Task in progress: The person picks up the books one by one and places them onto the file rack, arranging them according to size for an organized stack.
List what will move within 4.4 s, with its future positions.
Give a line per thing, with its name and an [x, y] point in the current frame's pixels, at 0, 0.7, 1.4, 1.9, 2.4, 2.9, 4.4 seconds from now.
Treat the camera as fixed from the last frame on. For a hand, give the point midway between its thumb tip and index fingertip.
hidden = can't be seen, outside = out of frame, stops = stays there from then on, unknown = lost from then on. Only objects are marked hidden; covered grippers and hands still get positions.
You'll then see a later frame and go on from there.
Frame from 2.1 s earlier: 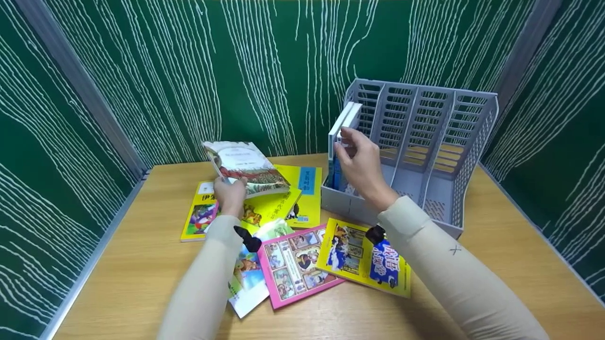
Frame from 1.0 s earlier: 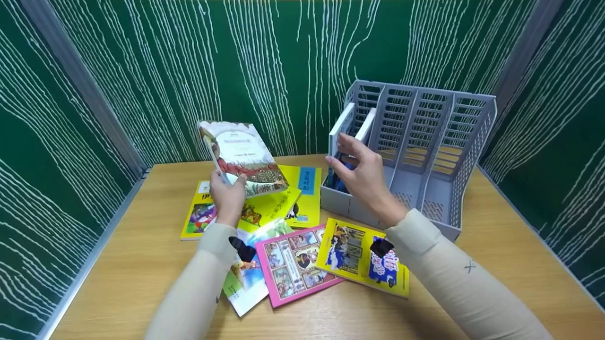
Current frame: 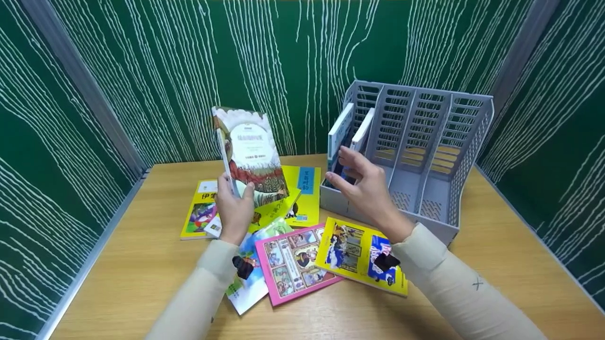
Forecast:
white book with illustrated floral cover: [251, 157] [269, 159] [284, 161] [291, 164] [298, 166] [296, 168] [304, 159]
left hand: [258, 174] [270, 183] [283, 189] [286, 193] stops
right hand: [346, 159] [336, 167] [319, 164] [310, 163] [310, 156] [314, 155] [341, 151]

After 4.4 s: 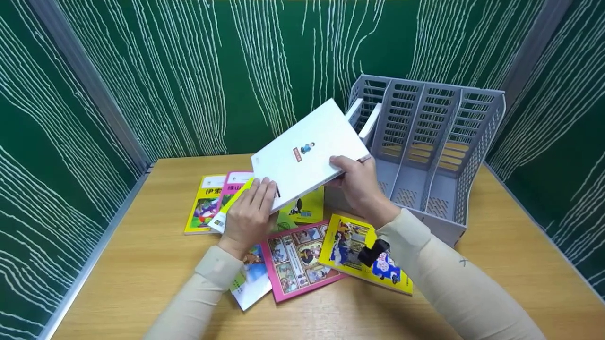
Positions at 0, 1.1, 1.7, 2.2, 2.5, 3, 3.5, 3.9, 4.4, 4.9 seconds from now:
white book with illustrated floral cover: [309, 155] [334, 144] [352, 144] [370, 154] [384, 159] [404, 169] [418, 166] [417, 156] [406, 143] [384, 135]
book with dark blue and white spine: [370, 126] [370, 126] [370, 126] [370, 126] [370, 126] [370, 126] [370, 126] [370, 126] [370, 126] [346, 141]
left hand: [291, 193] [271, 187] [260, 186] [254, 190] [252, 190] [250, 198] [252, 206] stops
right hand: [347, 147] [371, 144] [388, 147] [405, 148] [420, 149] [441, 150] [452, 147] [448, 136] [439, 125] [410, 120]

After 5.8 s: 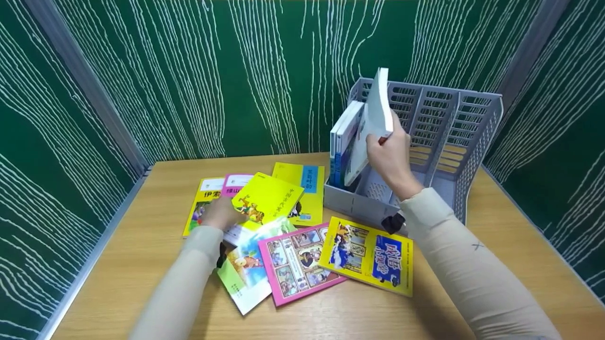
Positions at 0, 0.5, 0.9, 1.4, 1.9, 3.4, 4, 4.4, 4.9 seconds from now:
white book with illustrated floral cover: [371, 130] [366, 140] [359, 144] stops
yellow book with tiger picture: [258, 206] [258, 206] [258, 206] [258, 206] [258, 206] [258, 201] [259, 199] [257, 195] [257, 191]
left hand: [255, 210] [255, 210] [256, 210] [254, 210] [255, 208] [253, 209] [250, 202] [250, 195] [250, 186]
right hand: [388, 117] [380, 132] [372, 138] [365, 140] [359, 146] [367, 197] stops

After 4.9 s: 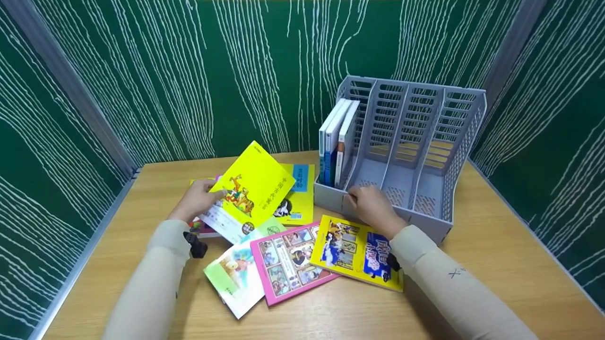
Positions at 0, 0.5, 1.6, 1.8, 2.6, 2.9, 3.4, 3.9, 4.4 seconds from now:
yellow book with tiger picture: [246, 191] [242, 180] [260, 152] [266, 149] [293, 140] [302, 144] [319, 155] [325, 166] [331, 159]
left hand: [240, 186] [232, 178] [254, 166] [258, 166] [281, 169] [288, 173] [299, 181] [309, 189] [315, 189]
right hand: [356, 197] [356, 197] [357, 197] [357, 197] [359, 173] [356, 166] [348, 163] [355, 160] [366, 160]

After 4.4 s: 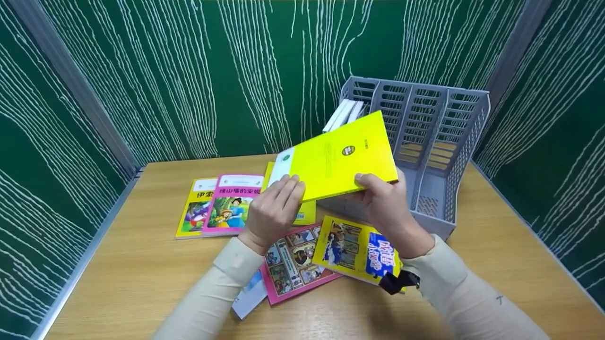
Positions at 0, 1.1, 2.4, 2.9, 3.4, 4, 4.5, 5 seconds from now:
yellow book with tiger picture: [335, 160] [377, 129] [416, 130] [402, 141] [392, 144] [382, 144] [376, 141] [368, 139]
left hand: [318, 189] [297, 181] [343, 195] [348, 192] [347, 190] stops
right hand: [369, 161] [414, 140] [437, 142] [416, 147] [402, 147] [392, 145] [387, 137] [372, 135]

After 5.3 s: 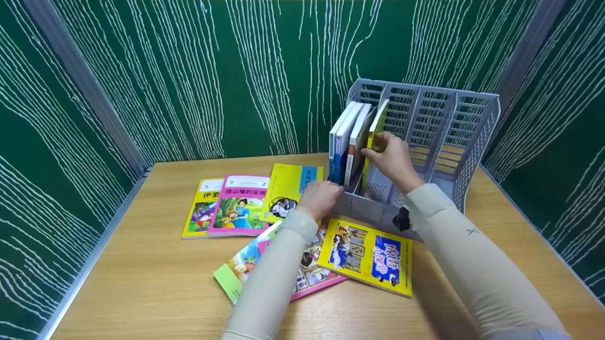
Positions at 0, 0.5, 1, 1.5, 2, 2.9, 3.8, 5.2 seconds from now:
yellow book with blue title label: [293, 194] [293, 194] [293, 194] [293, 194] [293, 194] [295, 191] [286, 180] [261, 145]
left hand: [352, 189] [351, 192] [316, 188] [291, 197] [294, 208] [292, 205] [278, 186] [256, 171]
right hand: [379, 142] [381, 161] [376, 180] [366, 198] stops

